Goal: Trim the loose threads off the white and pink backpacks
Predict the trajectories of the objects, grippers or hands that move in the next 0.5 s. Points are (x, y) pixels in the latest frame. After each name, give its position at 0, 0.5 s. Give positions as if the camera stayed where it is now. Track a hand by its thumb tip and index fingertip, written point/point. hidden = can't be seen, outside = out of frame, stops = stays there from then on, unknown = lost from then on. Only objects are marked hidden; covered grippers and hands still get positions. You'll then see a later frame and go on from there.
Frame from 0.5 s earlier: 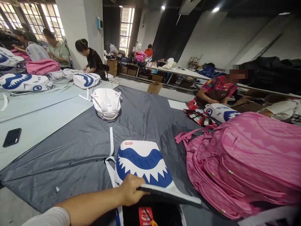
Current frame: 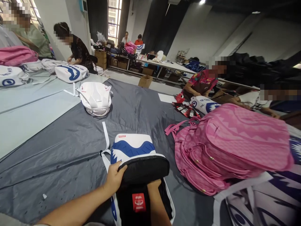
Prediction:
white backpack with blue shark mouth: (139, 177) (134, 173)

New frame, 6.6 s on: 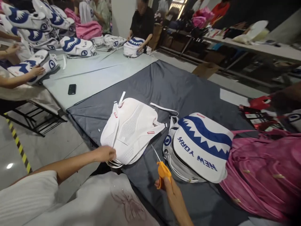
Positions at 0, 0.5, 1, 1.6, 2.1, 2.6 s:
orange-handled scissors: (162, 168) (148, 147) (150, 159) (125, 134) (134, 130) (154, 128)
left hand: (114, 144)/(112, 142) (115, 135)/(111, 123) (110, 133)/(110, 123) (110, 123)/(115, 129) (117, 127)/(117, 125) (126, 138)/(127, 130)
right hand: (164, 176)/(156, 177) (148, 150)/(152, 152) (148, 162)/(148, 165) (126, 128)/(132, 134) (133, 127)/(140, 132) (150, 128)/(159, 135)

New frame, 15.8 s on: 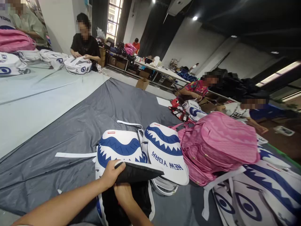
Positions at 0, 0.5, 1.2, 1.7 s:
white backpack with blue shark mouth: (123, 173) (117, 167) (123, 165) (127, 168)
orange-handled scissors: hidden hidden (131, 200) (126, 183)
left hand: (125, 163)/(120, 174) (115, 148)/(110, 157) (122, 154)/(115, 161) (118, 146)/(112, 153)

